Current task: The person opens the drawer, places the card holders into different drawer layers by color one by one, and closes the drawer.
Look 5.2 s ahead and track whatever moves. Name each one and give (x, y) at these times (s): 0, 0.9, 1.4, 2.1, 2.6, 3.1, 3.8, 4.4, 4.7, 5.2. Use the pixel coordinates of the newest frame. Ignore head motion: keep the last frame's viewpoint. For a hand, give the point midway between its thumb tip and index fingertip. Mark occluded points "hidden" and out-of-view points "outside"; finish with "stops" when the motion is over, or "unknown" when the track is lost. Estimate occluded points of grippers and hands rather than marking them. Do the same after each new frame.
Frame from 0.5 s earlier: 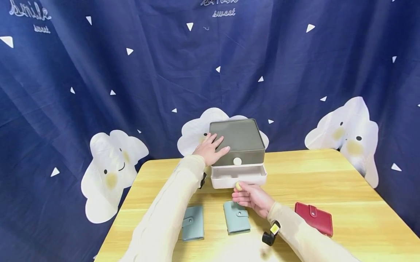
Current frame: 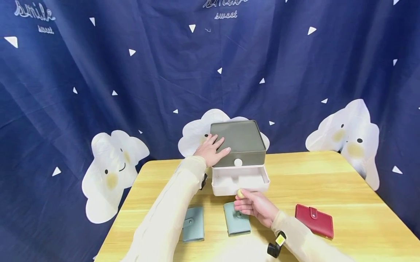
right hand: (237, 196) (239, 207) (239, 207) (251, 209) (264, 181) (263, 149) (246, 141) (240, 144) stops

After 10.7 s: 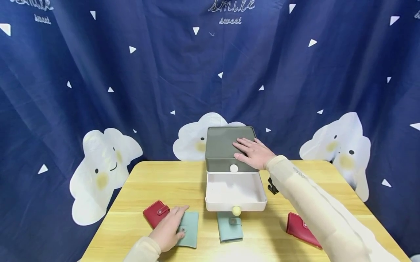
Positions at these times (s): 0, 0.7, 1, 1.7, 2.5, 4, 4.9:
light blue card holder: (188, 229) (187, 224) (189, 223) (190, 219) (185, 203) (211, 189) (228, 187)
left hand: (186, 221) (184, 223) (186, 223) (186, 218) (180, 205) (202, 185) (220, 183)

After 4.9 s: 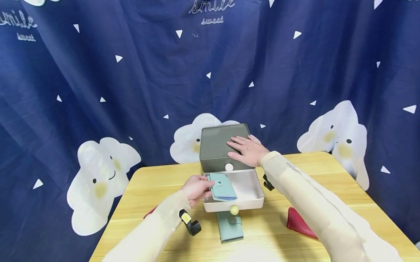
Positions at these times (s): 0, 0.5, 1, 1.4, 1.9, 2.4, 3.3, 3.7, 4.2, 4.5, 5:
light blue card holder: (221, 186) (227, 186) (238, 185) (241, 185) (244, 185) stops
left hand: (213, 183) (221, 183) (231, 179) (235, 179) (236, 178) (236, 178) (236, 182) (236, 183) (236, 183) (235, 182) (237, 186)

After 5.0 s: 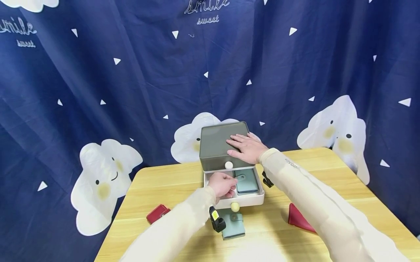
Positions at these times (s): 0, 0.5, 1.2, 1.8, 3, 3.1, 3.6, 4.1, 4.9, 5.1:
light blue card holder: (232, 223) (232, 223) (232, 223) (232, 223) (231, 223) (231, 224) (227, 233) (223, 236) stops
left hand: (236, 184) (227, 181) (193, 188) (203, 209) (227, 218) (227, 220) (224, 229) (218, 233) stops

